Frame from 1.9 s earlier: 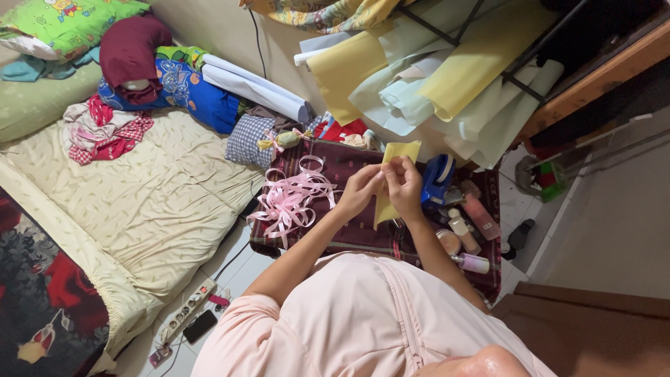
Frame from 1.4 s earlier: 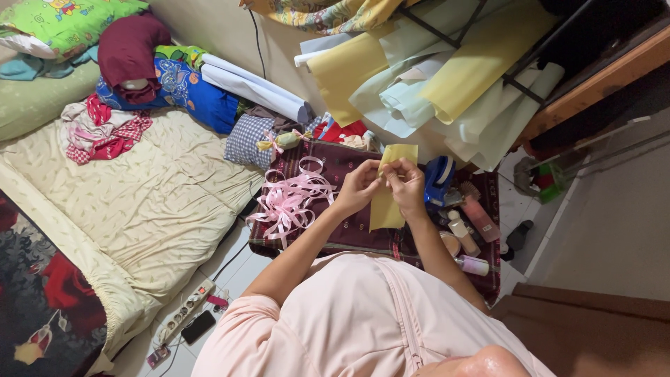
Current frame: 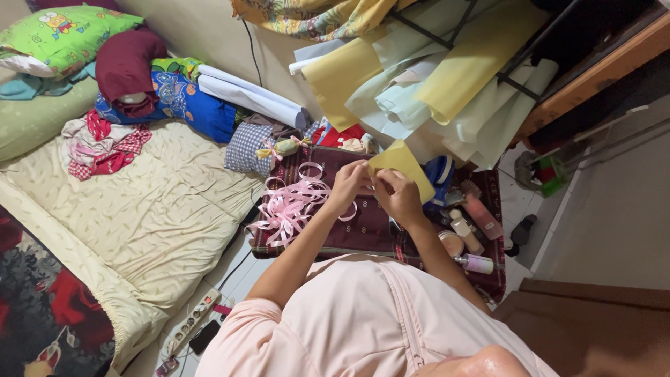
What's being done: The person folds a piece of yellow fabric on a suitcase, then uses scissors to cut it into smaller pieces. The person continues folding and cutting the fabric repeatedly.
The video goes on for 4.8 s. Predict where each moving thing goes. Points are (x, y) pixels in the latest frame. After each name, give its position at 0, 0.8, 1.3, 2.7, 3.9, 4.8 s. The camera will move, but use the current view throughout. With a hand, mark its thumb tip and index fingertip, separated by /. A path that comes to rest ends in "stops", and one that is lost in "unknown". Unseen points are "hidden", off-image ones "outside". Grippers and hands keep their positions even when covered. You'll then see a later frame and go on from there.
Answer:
yellow fabric sheet: (404, 171) (373, 167) (366, 194) (374, 189) (364, 175) (354, 179)
left hand: (364, 163)/(374, 164) (355, 167)/(356, 160) (335, 153)/(333, 150) (340, 170)/(337, 178) (352, 180)/(356, 173) (328, 181)/(331, 183)
right hand: (373, 180)/(377, 180) (391, 171)/(399, 171) (407, 165)/(410, 162) (422, 163)/(423, 166) (369, 190)/(373, 187) (396, 225)/(405, 215)

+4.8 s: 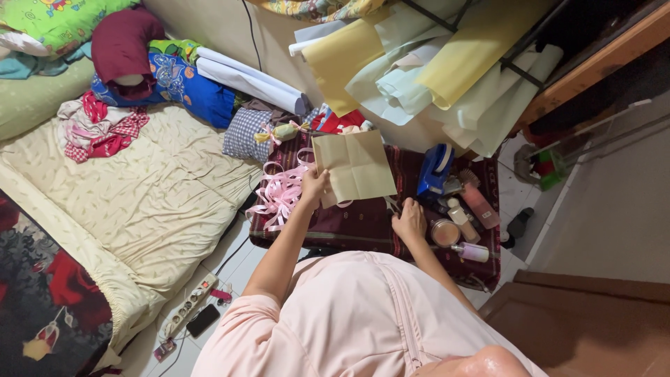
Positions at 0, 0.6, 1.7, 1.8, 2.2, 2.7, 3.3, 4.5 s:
yellow fabric sheet: (354, 167) (359, 162) (364, 160) (364, 160) (364, 160) (363, 160) (365, 159) (356, 172)
black-handled scissors: (394, 208) (402, 213) (376, 212) stops
left hand: (328, 168)/(330, 170) (331, 166)/(333, 168) (337, 164)/(340, 162) (337, 165)/(340, 162) (337, 165)/(340, 162) (337, 164)/(340, 163) (342, 166)/(341, 162) (359, 182)/(355, 176)
right hand: (395, 214)/(404, 205) (402, 230)/(415, 222) (377, 216)/(373, 236) (378, 216)/(374, 236) (377, 216)/(374, 236) (376, 218)/(376, 236) (373, 221)/(378, 236) (374, 213)/(374, 231)

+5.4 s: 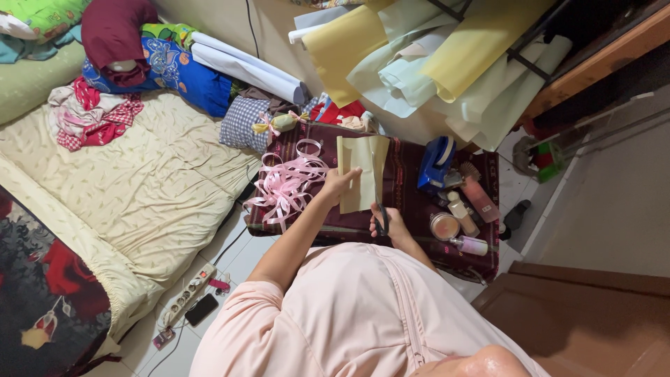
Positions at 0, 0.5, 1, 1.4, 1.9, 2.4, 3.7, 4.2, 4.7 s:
yellow fabric sheet: (359, 173) (360, 175) (358, 175) (358, 175) (357, 176) (356, 177) (351, 174) (346, 180) (378, 184)
black-handled scissors: (378, 204) (379, 200) (378, 196) (377, 192) (376, 189) (377, 186) (407, 183) (410, 183) (441, 196)
left hand: (359, 169)/(357, 173) (361, 174)/(359, 177) (361, 172)/(359, 176) (361, 173)/(358, 178) (361, 173)/(357, 178) (361, 175)/(358, 179) (348, 170)/(349, 174) (339, 178)/(333, 174) (360, 177)/(359, 178)
right hand: (374, 203)/(373, 221) (376, 199)/(374, 220) (375, 195)/(373, 215) (375, 193)/(374, 212) (373, 192)/(374, 211) (376, 188)/(373, 207) (400, 202)/(414, 204) (410, 199)/(415, 203) (496, 216)/(499, 216)

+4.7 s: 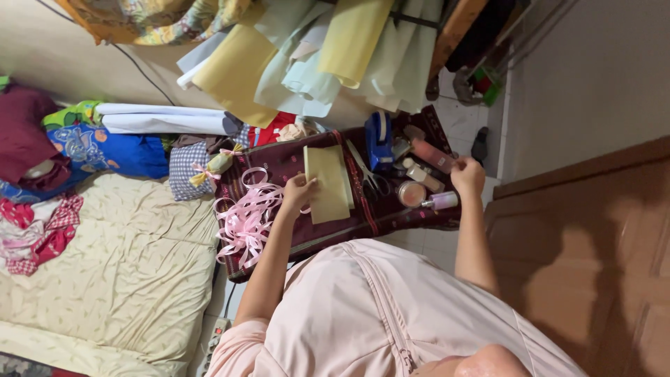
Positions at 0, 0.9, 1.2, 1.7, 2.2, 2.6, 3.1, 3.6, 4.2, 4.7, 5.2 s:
yellow fabric sheet: (325, 185) (350, 180) stops
small pastel striped box: hidden hidden hidden hidden hidden hidden hidden hidden (425, 152) (464, 137) (455, 138)
lilac bottle with white cap: (442, 200) (442, 200) (445, 202) (442, 204) (450, 199) (461, 198) stops
small dark glass bottle: (401, 149) (401, 149) (401, 149) (397, 152) (403, 148) (425, 155) (422, 137) (412, 145) (417, 139) (418, 141) hidden
left hand: (315, 180)/(315, 180) (400, 207)/(408, 175) (402, 182)/(417, 164) (394, 177)/(403, 166) (398, 174)/(405, 165) (429, 168)/(430, 156) (425, 137)/(420, 130) (407, 146)/(401, 135) (411, 144)/(404, 129) (421, 166)/(427, 163) (442, 132)/(443, 141)
right hand: (454, 162)/(457, 160) (407, 207)/(425, 185) (446, 195)/(467, 182) (454, 192)/(464, 182) (461, 188)/(466, 183) (436, 176)/(437, 168) (421, 163)/(423, 161) (407, 174)/(418, 168) (433, 147)/(432, 146) (469, 150)/(460, 144) (457, 151)/(455, 150)

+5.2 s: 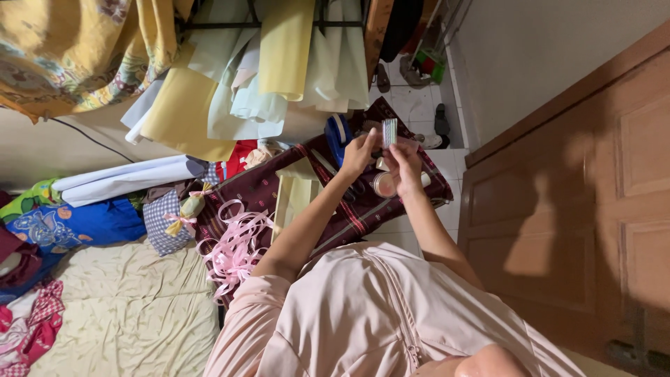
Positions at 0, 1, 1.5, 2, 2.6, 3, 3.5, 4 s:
yellow fabric sheet: (291, 202) (291, 202) (282, 212) (281, 212) (286, 211) stops
small pastel striped box: (389, 133) (343, 145) (301, 156) (281, 180) (269, 185) (273, 183) stops
left hand: (375, 131)/(380, 138) (340, 154)/(338, 149) (272, 205)/(254, 198) (272, 193)/(269, 187) (259, 191)/(265, 183) (271, 189)/(270, 182) (265, 185)/(266, 178) (265, 184)/(269, 172)
right hand: (394, 145)/(393, 144) (350, 152)/(347, 151) (307, 159)/(307, 156) (286, 182)/(286, 178) (274, 180)/(267, 175) (278, 177)/(277, 168) (281, 178)/(276, 171) (288, 174)/(280, 170)

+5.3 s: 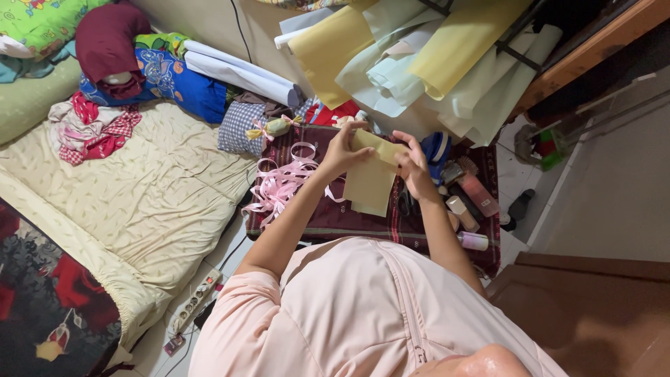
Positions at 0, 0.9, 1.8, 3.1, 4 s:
left hand: (371, 151)/(365, 128) (373, 160)/(380, 152) (374, 157)/(375, 150) (374, 161)/(370, 155) (374, 155)/(370, 147)
right hand: (397, 157)/(394, 137) (394, 164)/(389, 154) (389, 160)/(387, 152) (382, 164)/(381, 147) (388, 154)/(387, 137)

